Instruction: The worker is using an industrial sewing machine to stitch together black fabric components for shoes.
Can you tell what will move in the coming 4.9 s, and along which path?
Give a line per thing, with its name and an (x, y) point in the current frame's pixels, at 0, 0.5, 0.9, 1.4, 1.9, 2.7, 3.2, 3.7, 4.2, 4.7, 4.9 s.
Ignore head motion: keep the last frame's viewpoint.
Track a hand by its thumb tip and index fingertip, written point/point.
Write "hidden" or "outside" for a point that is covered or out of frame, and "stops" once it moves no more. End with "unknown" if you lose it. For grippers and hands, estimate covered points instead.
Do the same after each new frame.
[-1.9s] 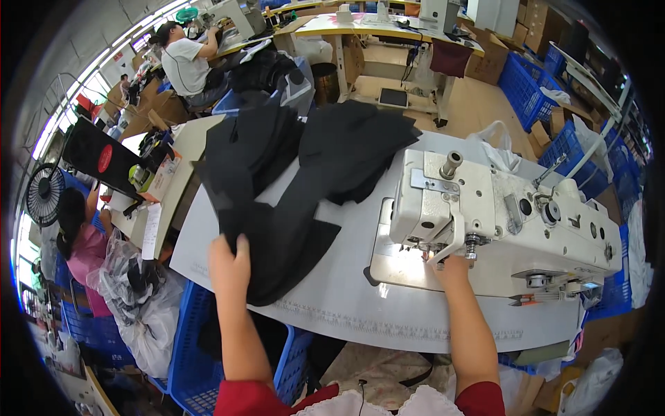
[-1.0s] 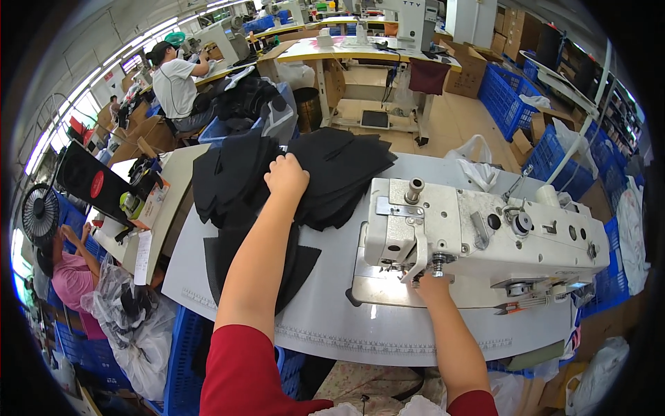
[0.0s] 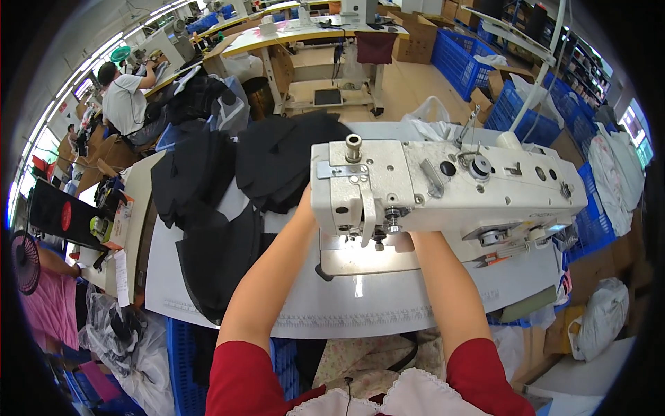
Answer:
black fabric shoe upper: (301, 146) (343, 249) (346, 248) (348, 248) (351, 249) hidden hidden hidden hidden (233, 233) (220, 251)
left hand: (334, 173)/(345, 165) (341, 246)/(339, 231) (343, 239)/(342, 219) (343, 237)/(343, 220) (343, 242)/(342, 227) (340, 238)/(340, 223) (339, 236)/(339, 222) (340, 233)/(340, 217) (339, 223)/(341, 213) (219, 241)/(210, 238) (205, 287)/(188, 279)
right hand: (390, 197)/(392, 196) (380, 242)/(382, 230) (383, 232)/(382, 226) (382, 235)/(380, 228) (380, 242)/(380, 232) (385, 233)/(378, 228) (385, 232)/(381, 228) (386, 231)/(383, 226) (385, 236)/(384, 224) (384, 243)/(394, 221) (381, 246)/(391, 222)

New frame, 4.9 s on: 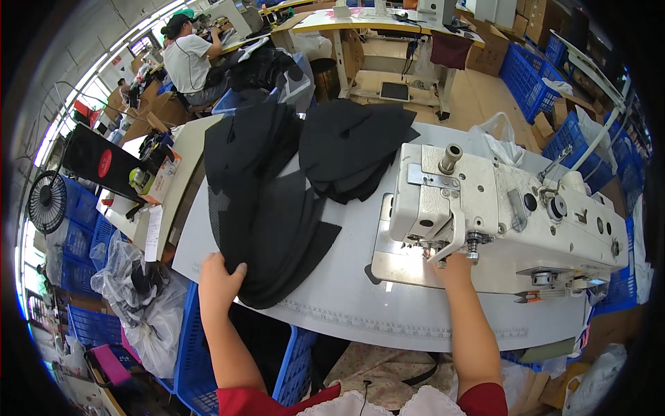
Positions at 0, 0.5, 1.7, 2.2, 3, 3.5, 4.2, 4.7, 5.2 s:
black fabric shoe upper: (353, 137) (356, 136) (394, 247) (397, 255) (397, 254) (400, 253) (375, 190) (357, 150) (359, 163)
left hand: (237, 264)/(220, 252) (322, 157)/(304, 146) (394, 234)/(396, 214) (390, 248)/(393, 229) (391, 248)/(394, 232) (391, 248)/(395, 231) (392, 238)/(396, 219) (393, 236)/(399, 219) (390, 233)/(391, 219)
right hand: (426, 255)/(442, 234) (428, 253)/(439, 248) (433, 244)/(436, 239) (436, 245)/(436, 243) (431, 249)/(431, 232) (433, 250)/(430, 244) (435, 247)/(431, 243) (433, 244)/(433, 243) (425, 247)/(431, 228)

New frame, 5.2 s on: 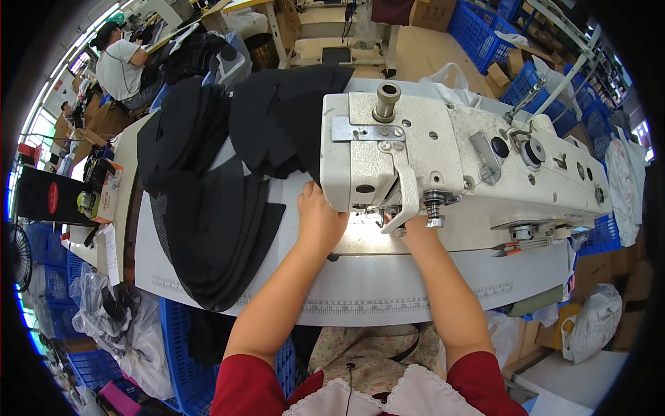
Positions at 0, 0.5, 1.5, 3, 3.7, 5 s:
black fabric shoe upper: (303, 130) (296, 144) (207, 225) stops
black fabric shoe upper: (258, 114) (269, 110) (292, 101) (353, 225) (358, 223) (355, 217)
left hand: (346, 200)/(345, 185) (296, 180)/(290, 186) (265, 130)/(241, 125) (348, 217)/(345, 190) (355, 205)/(353, 187) (352, 197)/(352, 177)
right hand: (390, 209)/(393, 188) (400, 201)/(398, 185) (400, 215)/(404, 209) (399, 215)/(393, 204) (399, 206)/(394, 202) (397, 205)/(393, 198)

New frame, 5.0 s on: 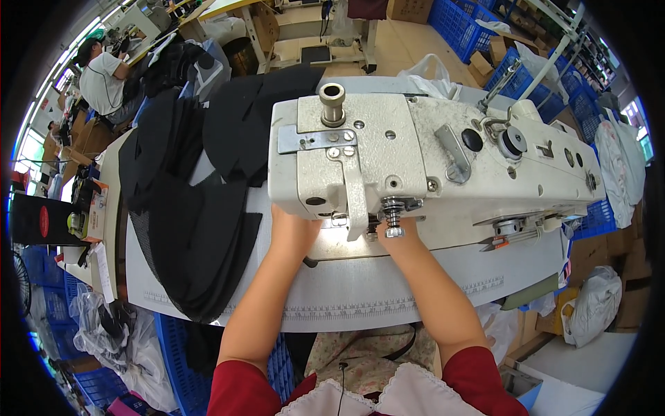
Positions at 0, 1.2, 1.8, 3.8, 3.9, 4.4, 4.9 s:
black fabric shoe upper: (328, 223) (266, 120) (195, 235) (183, 241) stops
black fabric shoe upper: (239, 120) (239, 120) (239, 120) (335, 232) (332, 233) (330, 225) (330, 226)
left hand: (322, 202)/(320, 182) (313, 199)/(312, 184) (180, 280)/(168, 281) (321, 223)/(321, 201) (320, 220)/(318, 204) (322, 208)/(323, 190) (321, 216)/(322, 198)
right hand: (370, 206)/(366, 199) (373, 204)/(366, 199) (371, 204)/(370, 193) (365, 210)/(369, 196) (365, 218)/(367, 198) (372, 205)/(372, 204) (371, 209)/(371, 208)

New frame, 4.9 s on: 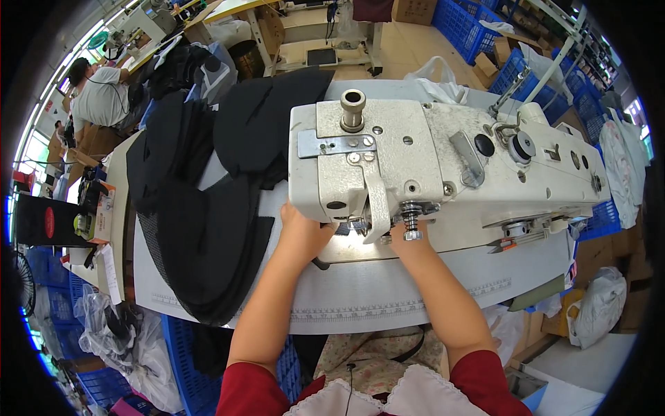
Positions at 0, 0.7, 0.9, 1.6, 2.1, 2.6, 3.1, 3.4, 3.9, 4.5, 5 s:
black fabric shoe upper: (342, 229) (346, 226) (346, 224) (258, 126) (256, 120) (258, 121) (243, 164) (223, 192) (245, 230) (226, 258) (218, 272)
left hand: (332, 219)/(334, 200) (333, 225)/(332, 202) (334, 219)/(333, 198) (329, 208)/(327, 190) (331, 208)/(328, 189) (328, 206)/(329, 193) (254, 203)/(252, 196) (218, 224)/(213, 213) (256, 265)/(254, 249) (241, 277)/(258, 273) (255, 284)/(268, 284)
right hand: (382, 211)/(382, 210) (385, 212)/(378, 207) (386, 210)/(378, 205) (386, 209)/(379, 204) (378, 208)/(373, 201) (385, 206)/(380, 199) (385, 205)/(384, 191) (384, 215)/(390, 208) (280, 257)/(280, 266) (268, 257)/(264, 265) (260, 268)/(259, 265)

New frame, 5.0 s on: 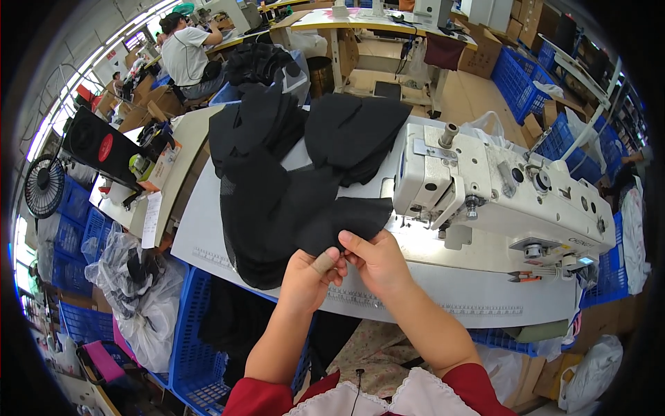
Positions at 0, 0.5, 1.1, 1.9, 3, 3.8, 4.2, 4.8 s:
black fabric shoe upper: (327, 216) (325, 218) (321, 202) (292, 201) stops
black fabric shoe upper: (353, 130) (353, 130) (353, 130) (351, 126) (360, 131) (387, 236) stops
left hand: (331, 248)/(339, 252) (316, 245)/(336, 244) (327, 226)/(317, 202) (322, 139)/(305, 138) (396, 188)/(397, 169) (382, 233)/(386, 212) (389, 231)/(392, 212) (396, 224)/(398, 205)
right hand: (344, 232)/(342, 232) (346, 235)/(345, 234) (335, 240)/(339, 226) (402, 275)/(399, 268) (436, 207)/(434, 202) (419, 233)/(417, 225) (420, 234)/(418, 230) (416, 230)/(421, 225)

